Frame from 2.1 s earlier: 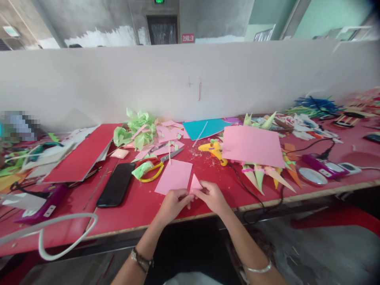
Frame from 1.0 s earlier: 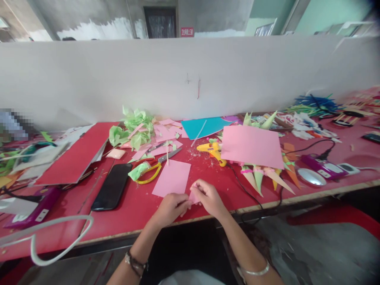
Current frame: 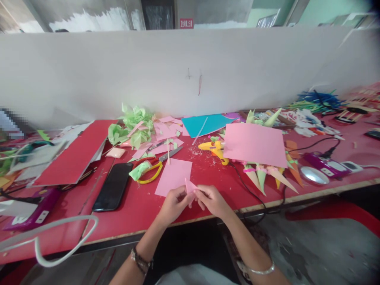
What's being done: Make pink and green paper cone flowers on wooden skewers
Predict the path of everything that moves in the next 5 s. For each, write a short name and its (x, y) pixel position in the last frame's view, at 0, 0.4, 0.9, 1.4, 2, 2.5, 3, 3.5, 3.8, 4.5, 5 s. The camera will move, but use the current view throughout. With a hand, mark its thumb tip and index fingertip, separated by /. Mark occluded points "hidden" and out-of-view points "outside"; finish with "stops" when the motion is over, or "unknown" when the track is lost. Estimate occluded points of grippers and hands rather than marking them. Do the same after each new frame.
small folded pink paper piece: (190, 188) (189, 188) (163, 193) (156, 181) (163, 179) stops
pink paper square: (174, 177) (174, 177) (175, 178) (197, 191) (201, 191) (197, 190) (197, 189) (197, 189) (197, 189) (200, 186) (200, 186)
left hand: (194, 193)/(193, 201) (191, 194)/(186, 201) (165, 188)/(165, 202) (158, 188)/(153, 191) (192, 203)/(194, 184) (193, 204)/(190, 180) (194, 206)/(190, 180) (192, 208)/(193, 183) (192, 214)/(196, 187) stops
right hand: (194, 190)/(199, 203) (193, 191)/(196, 205) (181, 206)/(176, 185) (208, 217)/(199, 204) (213, 197)/(211, 201) (196, 186)/(200, 188) (195, 184)/(201, 187) (196, 182)/(200, 186) (195, 181)/(199, 186) (206, 211)/(199, 205) (223, 187)/(220, 180)

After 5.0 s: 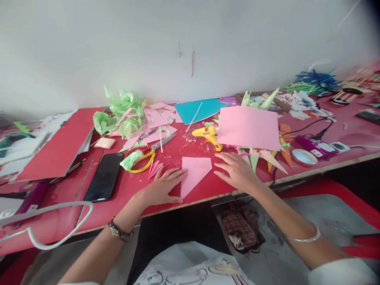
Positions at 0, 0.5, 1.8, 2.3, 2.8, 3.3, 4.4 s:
pink paper square: (194, 173) (194, 173) (191, 191) (190, 186) stops
left hand: (183, 200)/(189, 174) (177, 182)/(177, 165) (179, 207)/(184, 200) (179, 198)/(173, 200) (170, 196)/(170, 196) (172, 206)/(187, 200) (159, 210)/(177, 203)
right hand: (216, 173)/(213, 167) (201, 199)/(197, 180) (201, 202)/(194, 198) (195, 193)/(196, 191) (196, 189)/(201, 192) (196, 187)/(197, 187) (226, 196)/(206, 193)

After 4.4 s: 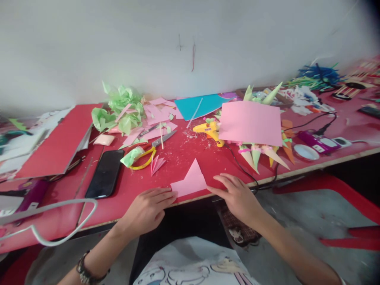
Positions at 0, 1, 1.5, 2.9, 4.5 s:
pink paper square: (191, 181) (195, 182) (200, 179) (203, 180) (182, 174)
left hand: (160, 207)/(178, 199) (184, 189)/(189, 175) (192, 180)/(191, 169) (192, 178)/(194, 165) (134, 122)/(122, 111)
right hand: (227, 192)/(207, 188) (202, 173)/(197, 177) (202, 165)/(198, 165) (212, 179)/(205, 177) (193, 182)/(187, 160)

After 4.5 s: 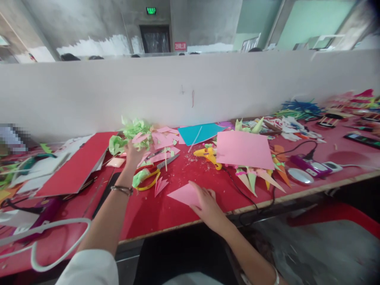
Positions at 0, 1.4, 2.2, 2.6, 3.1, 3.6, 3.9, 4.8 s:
pink paper square: (185, 195) (190, 201) (189, 201) (189, 200) (187, 200) (186, 200) (189, 200) (195, 207)
left hand: (146, 147)/(137, 139) (180, 213)/(181, 215) (175, 204)/(173, 211) (175, 206)/(179, 203) (171, 214)/(182, 200) (170, 215)/(183, 200) (171, 214)/(183, 200) (197, 223)/(202, 209)
right hand: (194, 204)/(190, 181) (203, 201)/(203, 207) (201, 196)/(206, 204) (200, 195)/(204, 202) (196, 202)/(188, 201) (193, 214)/(184, 212) (215, 208)/(202, 206) (208, 218)/(206, 218)

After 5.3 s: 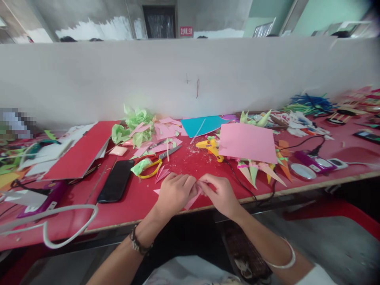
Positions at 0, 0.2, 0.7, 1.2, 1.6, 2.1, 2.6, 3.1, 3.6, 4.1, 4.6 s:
pink paper square: (193, 196) (194, 194) (194, 180) (179, 176) (176, 174) (182, 180) (185, 183) (181, 181) (179, 177) (186, 176) (186, 185)
left hand: (193, 182)/(191, 187) (180, 183)/(182, 188) (160, 179)/(161, 182) (178, 187)/(179, 195) (174, 182)/(175, 194) (174, 189)/(168, 200) (167, 187)/(161, 200) (170, 197)/(173, 195) (177, 183)/(175, 196) (178, 185)/(180, 191) (182, 189)/(183, 189)
right hand: (200, 182)/(200, 190) (205, 179)/(206, 187) (210, 171)/(210, 177) (197, 176)/(194, 181) (189, 183)/(188, 177) (192, 180)/(190, 177) (206, 180)/(198, 166) (198, 184)/(197, 185) (194, 183)/(197, 179) (190, 182)/(189, 191) (185, 193)/(184, 198)

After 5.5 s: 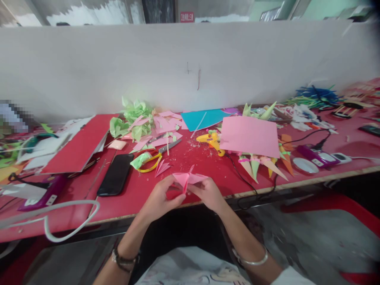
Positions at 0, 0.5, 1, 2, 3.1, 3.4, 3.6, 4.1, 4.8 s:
pink paper square: (188, 179) (181, 185) (181, 184) (182, 189) (184, 183) (182, 183) (183, 183) (188, 180) (191, 184)
left hand: (184, 194)/(187, 184) (183, 186)/(185, 181) (185, 185)/(184, 182) (183, 187)/(181, 195) (182, 188)/(178, 199) (182, 185)/(178, 197) (184, 185)/(180, 195) (184, 181)/(182, 191) (190, 193)/(190, 185)
right hand: (186, 186)/(183, 185) (183, 191)/(180, 185) (190, 179)/(190, 173) (186, 186)/(188, 192) (187, 180)/(193, 188) (185, 185)/(188, 191) (188, 183)/(190, 190) (194, 182)/(190, 175) (196, 195)/(190, 184)

